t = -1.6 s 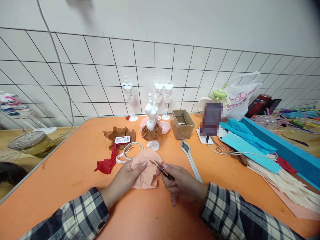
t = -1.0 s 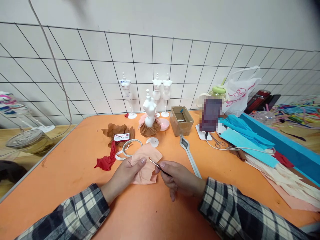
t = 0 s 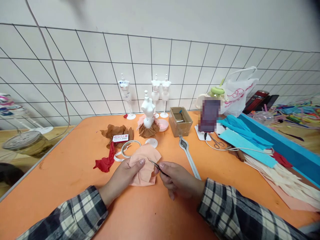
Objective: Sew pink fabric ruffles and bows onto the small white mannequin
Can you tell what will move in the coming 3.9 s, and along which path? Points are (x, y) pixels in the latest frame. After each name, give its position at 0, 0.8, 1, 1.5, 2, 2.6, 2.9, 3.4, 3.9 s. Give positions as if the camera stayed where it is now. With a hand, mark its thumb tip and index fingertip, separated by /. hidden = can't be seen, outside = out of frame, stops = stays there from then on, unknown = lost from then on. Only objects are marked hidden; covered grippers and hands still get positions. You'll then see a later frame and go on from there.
left hand: (147, 161)/(152, 162) (146, 160)/(153, 161) (146, 161)/(152, 161) (146, 160)/(152, 162) (146, 160)/(152, 163) (146, 160)/(151, 163) (146, 161)/(150, 164) (146, 161)/(151, 164) (149, 165)/(153, 173)
right hand: (159, 163)/(156, 173) (159, 164)/(155, 174) (160, 164)/(155, 173) (159, 164)/(156, 174) (159, 164)/(156, 174) (159, 164)/(155, 175) (158, 164)/(155, 175) (159, 164)/(156, 175) (157, 167)/(160, 180)

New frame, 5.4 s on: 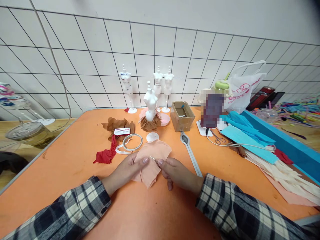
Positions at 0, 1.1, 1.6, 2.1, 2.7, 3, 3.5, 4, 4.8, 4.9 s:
pink fabric sheet: (151, 163) (149, 163) (150, 168) (150, 167) (151, 166) (150, 167) (150, 169) (150, 167) (153, 170) (153, 171)
left hand: (149, 160)/(155, 162) (148, 156)/(154, 154) (149, 160)/(157, 152) (149, 156)/(149, 162) (148, 151)/(158, 159) (148, 152)/(157, 158) (148, 156)/(152, 162) (148, 157)/(153, 152) (150, 160)/(156, 155) (150, 160)/(156, 156)

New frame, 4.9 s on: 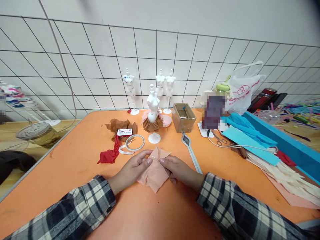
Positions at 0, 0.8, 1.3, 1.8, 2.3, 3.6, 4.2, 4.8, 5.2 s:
pink fabric sheet: (155, 171) (154, 172) (154, 171) (153, 170) (155, 170) (155, 173) (150, 168) (153, 173) (153, 177)
left hand: (152, 160)/(158, 156) (154, 160)/(155, 164) (153, 159)/(155, 163) (153, 158)/(152, 163) (153, 159)/(154, 164) (157, 162)/(158, 165) (152, 155)/(152, 155) (154, 162)/(156, 158) (155, 166)/(155, 164)
right hand: (159, 159)/(165, 171) (159, 161)/(164, 171) (157, 162)/(164, 173) (158, 161)/(165, 174) (158, 162)/(156, 167) (163, 157)/(164, 162) (161, 160)/(164, 164) (161, 158)/(164, 165) (159, 161)/(159, 166)

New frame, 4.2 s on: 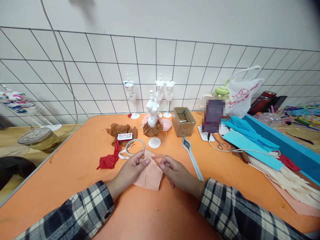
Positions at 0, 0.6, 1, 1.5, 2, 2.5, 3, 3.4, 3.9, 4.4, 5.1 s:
pink fabric sheet: (150, 173) (153, 178) (154, 183) (154, 181) (152, 182) (154, 184) (154, 184) (147, 178) (147, 178) (147, 178) (149, 173)
black-handled thread snips: (159, 165) (161, 168) (158, 169) (159, 164) (156, 167) (156, 168) (156, 168) (174, 158) (157, 151) (159, 156) (159, 165)
small pink fabric scrap: hidden hidden hidden hidden (154, 152) (154, 156) (153, 158) (150, 159) (153, 148) (145, 151) (145, 151)
left hand: (152, 160)/(152, 159) (154, 167)/(156, 163) (155, 172)/(155, 169) (154, 168)/(149, 162) (153, 166)/(152, 156) (155, 167)/(152, 149) (156, 168)/(150, 147) (139, 158)/(140, 142) (131, 154)/(134, 154) (126, 158)/(136, 150) (140, 159)/(143, 153)
right hand: (161, 165)/(164, 169) (162, 162)/(164, 170) (159, 166)/(160, 171) (160, 162)/(162, 167) (160, 164)/(158, 171) (159, 164)/(159, 171) (156, 164)/(161, 166) (166, 159)/(163, 156) (158, 155)/(153, 155) (159, 160)/(153, 159) (158, 169)/(161, 167)

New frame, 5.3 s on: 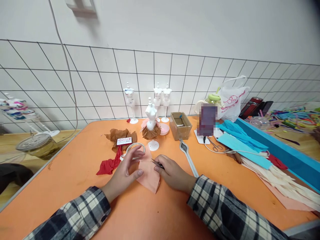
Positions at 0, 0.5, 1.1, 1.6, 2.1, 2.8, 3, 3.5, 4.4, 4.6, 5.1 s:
pink fabric sheet: (149, 175) (151, 175) (146, 165) (145, 164) (147, 167) (147, 168) (146, 167) (145, 164) (147, 166) (149, 168) (150, 169)
black-handled thread snips: (158, 164) (168, 157) (168, 172) (166, 170) (161, 169) (159, 168) (160, 171) (160, 167) (158, 169) stops
left hand: (142, 169)/(143, 149) (151, 174)/(157, 168) (147, 163)/(146, 158) (147, 161)/(144, 158) (147, 164)/(145, 162) (146, 165)/(146, 162) (146, 164)/(145, 161) (145, 161)/(145, 158) (147, 164)/(146, 159) (148, 166)/(148, 161) (149, 166)/(148, 163)
right hand: (156, 168)/(158, 170) (161, 157)/(163, 161) (162, 164)/(163, 174) (163, 164)/(163, 175) (160, 166)/(161, 175) (157, 166)/(159, 174) (157, 165)/(158, 175) (158, 164)/(160, 174) (158, 167)/(159, 176) stops

